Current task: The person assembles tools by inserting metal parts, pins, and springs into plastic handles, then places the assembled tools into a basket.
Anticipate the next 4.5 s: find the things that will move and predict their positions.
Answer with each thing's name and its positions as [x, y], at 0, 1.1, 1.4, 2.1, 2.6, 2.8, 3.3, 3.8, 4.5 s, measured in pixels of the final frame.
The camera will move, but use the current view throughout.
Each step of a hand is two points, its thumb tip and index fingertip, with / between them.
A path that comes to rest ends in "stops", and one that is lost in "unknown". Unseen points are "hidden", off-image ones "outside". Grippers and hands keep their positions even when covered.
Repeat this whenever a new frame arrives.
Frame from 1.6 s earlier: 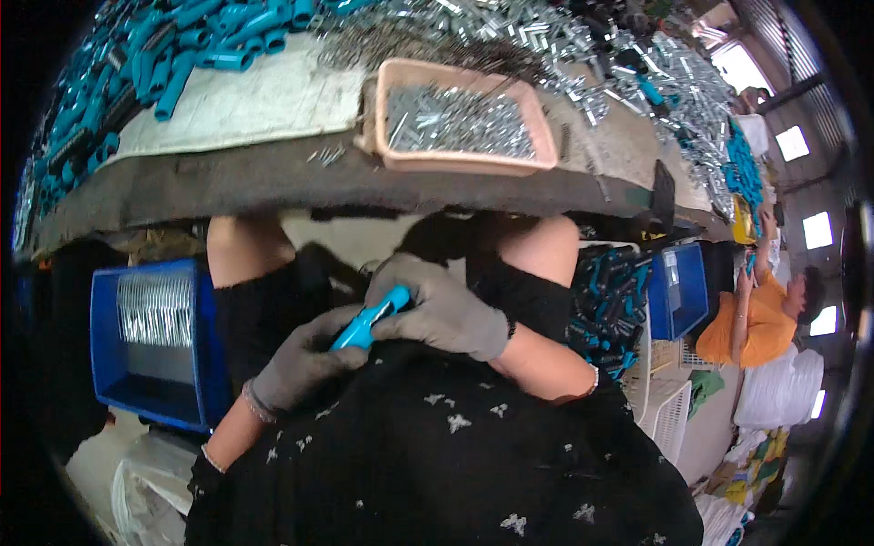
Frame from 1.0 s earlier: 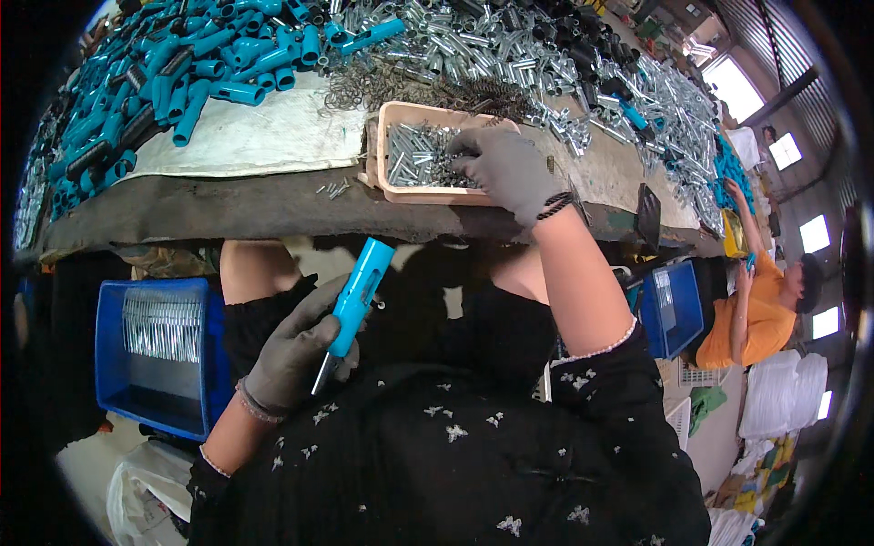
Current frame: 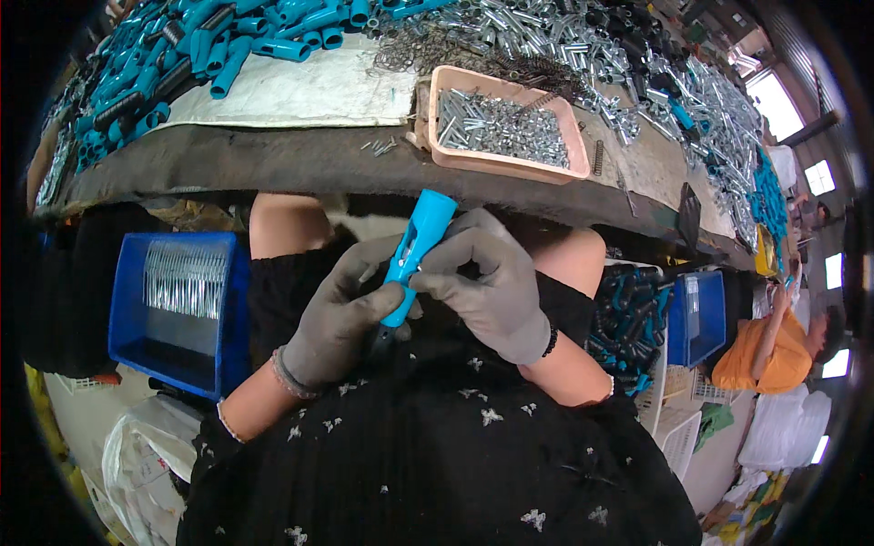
teal plastic barrel with metal tube: [414, 259] [376, 268] [370, 263] [365, 262] [369, 282] [373, 291] [332, 223] [381, 275] [386, 280]
left hand: [399, 289]/[412, 247] [366, 258]/[382, 268] [353, 257]/[379, 263] [323, 241]/[394, 253] [327, 266]/[384, 291] [336, 269]/[384, 282] [306, 211]/[348, 210] [362, 284]/[389, 282] [364, 288]/[374, 277]
right hand: [421, 279]/[430, 259] [511, 143]/[516, 139] [517, 132]/[524, 128] [389, 283]/[398, 273] [386, 309]/[399, 291] [382, 303]/[377, 276] [343, 326]/[361, 315] [598, 109]/[590, 102] [627, 93]/[634, 79]

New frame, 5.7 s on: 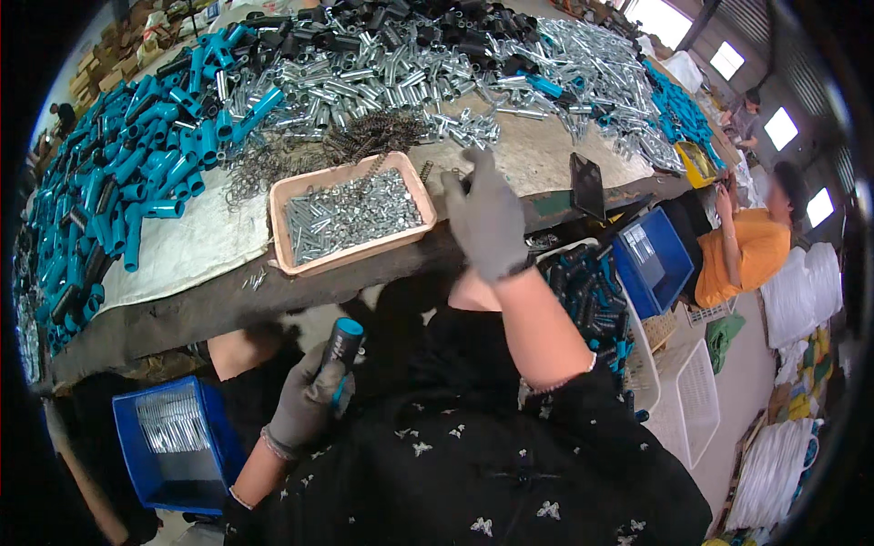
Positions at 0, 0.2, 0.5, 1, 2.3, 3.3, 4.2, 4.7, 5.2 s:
teal plastic barrel with metal tube: [337, 382] [324, 388] [300, 381] [226, 417] [250, 430] [326, 426] [334, 432] [328, 401] [343, 410]
black plastic grip sleeve: [343, 347] [324, 350] [312, 362] [226, 393] [258, 404] [351, 407] [356, 419] [346, 387] [365, 393]
metal coil spring: hidden hidden [325, 339] [233, 350] [282, 364] hidden hidden hidden hidden
teal and black pistol-grip handle: hidden hidden hidden hidden [300, 333] [444, 383] [424, 407] [411, 346] [445, 372]
left hand: [345, 361]/[360, 351] [326, 360]/[345, 351] [319, 384]/[318, 357] [244, 412]/[230, 383] [277, 429]/[244, 392] [354, 433]/[335, 391] [346, 437]/[361, 419] [354, 414]/[340, 378] [376, 415]/[359, 376]
right hand: [446, 185]/[459, 172] [464, 182]/[476, 169] [366, 329]/[341, 323] [181, 282]/[180, 263] [281, 350]/[277, 325] [412, 378]/[400, 370] [449, 398]/[420, 362] [431, 380]/[418, 338] [428, 373]/[436, 359]

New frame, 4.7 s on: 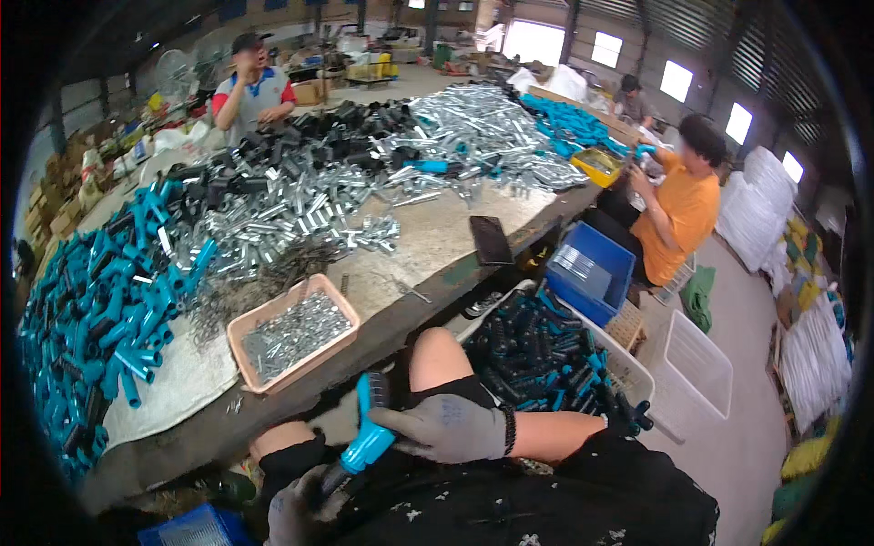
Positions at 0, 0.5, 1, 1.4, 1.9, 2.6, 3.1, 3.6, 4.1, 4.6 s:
teal plastic barrel with metal tube: [325, 491] [339, 495] [348, 533] [337, 497] [331, 498] [328, 491] [339, 491] [321, 482] [342, 481] [350, 493]
black plastic grip sleeve: [336, 476] [352, 476] [369, 504] [354, 475] [338, 483] [338, 476] [347, 472] [325, 465] [351, 468] [368, 480]
teal and black pistol-grip handle: [371, 426] [409, 439] [391, 453] [409, 445] [383, 442] [368, 421] [388, 427] [355, 413] [385, 438] [410, 438]
left hand: [351, 497]/[329, 471] [368, 491]/[343, 464] [358, 512]/[369, 518] [360, 493]/[339, 469] [336, 491]/[329, 471] [320, 481]/[328, 465] [318, 476]/[342, 462] [338, 483]/[328, 461] [349, 476]/[340, 457] [374, 497]/[361, 465]
right hand: [399, 449]/[374, 417] [394, 443]/[401, 432] [402, 469]/[380, 473] [368, 434]/[379, 447] [392, 439]/[363, 405] [387, 444]/[370, 389] [395, 394]/[380, 391] [410, 422]/[382, 399] [407, 448]/[372, 420] [398, 427]/[363, 411]

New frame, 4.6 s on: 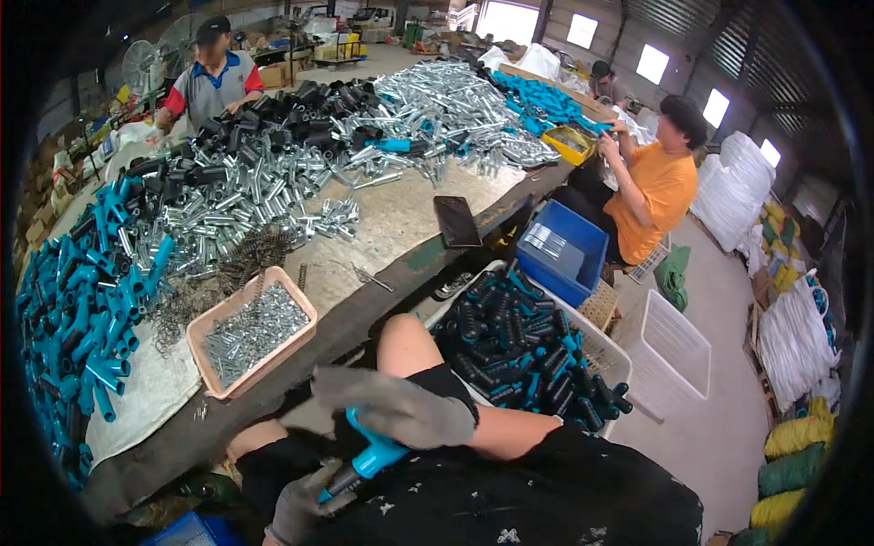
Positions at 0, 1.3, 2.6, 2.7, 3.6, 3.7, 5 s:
teal plastic barrel with metal tube: [328, 494] [319, 487] [247, 486] [246, 493] [264, 511] [263, 511] [263, 504]
black plastic grip sleeve: [344, 480] [324, 473] [221, 505] [220, 512] [239, 532] [238, 533] [237, 520]
teal and black pistol-grip handle: [377, 442] [359, 457] [198, 526] [199, 534] outside outside [211, 541]
left hand: [352, 497]/[336, 465] [346, 491]/[343, 475] [253, 481]/[266, 457] [254, 487]/[266, 464] [279, 504]/[278, 486] [278, 504]/[278, 485] [280, 498]/[288, 481]
right hand: [364, 431]/[327, 416] [349, 474]/[312, 438] [306, 454]/[293, 441] [305, 471]/[290, 456] [309, 473]/[308, 468] [308, 472]/[306, 466] [317, 475]/[311, 466]

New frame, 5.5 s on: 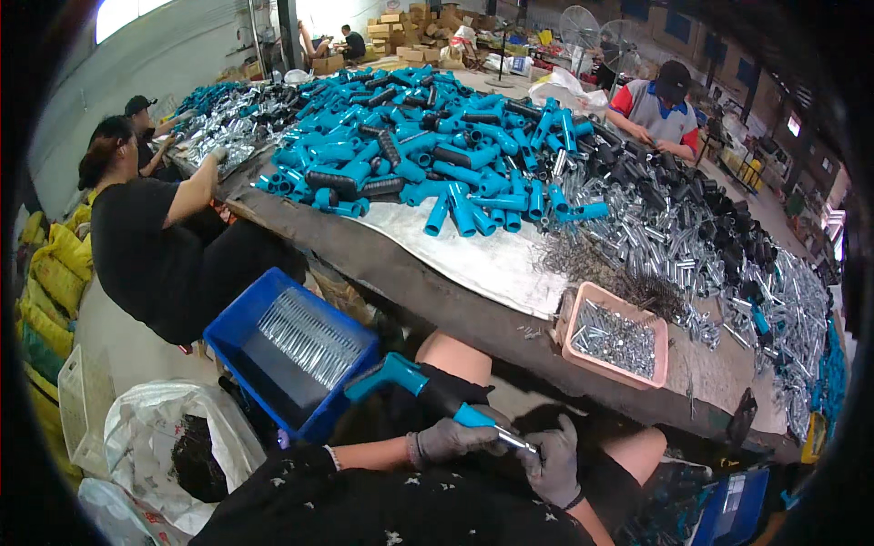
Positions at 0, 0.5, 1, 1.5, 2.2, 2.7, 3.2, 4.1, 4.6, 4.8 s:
teal plastic barrel with metal tube: [475, 419] [489, 432] [510, 432] [522, 431] [520, 431] [520, 424] hidden hidden hidden hidden
black plastic grip sleeve: [440, 399] [445, 403] [532, 445] [540, 430] [537, 429] [536, 422] hidden hidden hidden hidden
teal and black pistol-grip handle: [389, 373] [370, 361] [585, 469] [571, 440] [570, 437] [569, 425] hidden hidden hidden hidden
left hand: [497, 438]/[511, 432] [510, 459]/[520, 444] [498, 429]/[514, 418] [492, 366]/[500, 363] [491, 368]/[499, 365] [498, 373]/[505, 368] [492, 387]/[500, 386] [516, 452]/[526, 432] [519, 429]/[537, 413] [511, 426]/[533, 412]
right hand: [527, 445]/[530, 446] [527, 458]/[523, 458] [573, 466]/[575, 438] [558, 432]/[558, 434] [555, 432]/[551, 428] [550, 421]/[547, 416] [527, 431]/[530, 431] [478, 436]/[481, 438] [497, 447]/[500, 445] [487, 450]/[489, 447]

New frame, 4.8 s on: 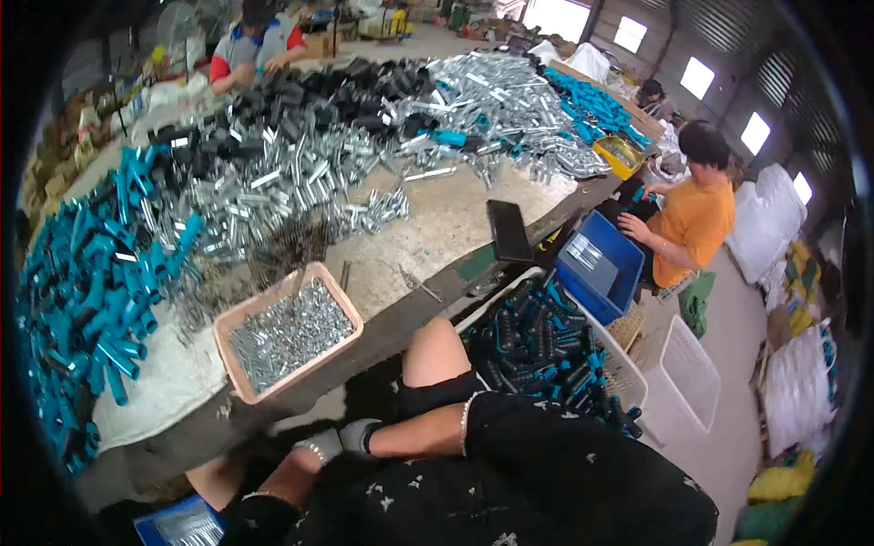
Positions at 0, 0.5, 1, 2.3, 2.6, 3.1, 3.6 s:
teal plastic barrel with metal tube: hidden [357, 459] [650, 381] hidden hidden hidden hidden
black plastic grip sleeve: hidden [392, 451] [664, 376] hidden hidden hidden hidden
teal and black pistol-grip handle: hidden [450, 437] [685, 368] hidden hidden hidden hidden
left hand: [331, 446]/[331, 418] [336, 469]/[329, 455] [361, 462]/[356, 416] [337, 477]/[329, 457] [369, 425]/[364, 404] [381, 434]/[378, 415] [336, 460]/[333, 442]
right hand: [355, 461]/[356, 455] [461, 466]/[463, 452] [670, 376]/[678, 371] [583, 337]/[594, 336] [570, 353]/[587, 342] [563, 362]/[588, 357] [526, 280]/[540, 268]

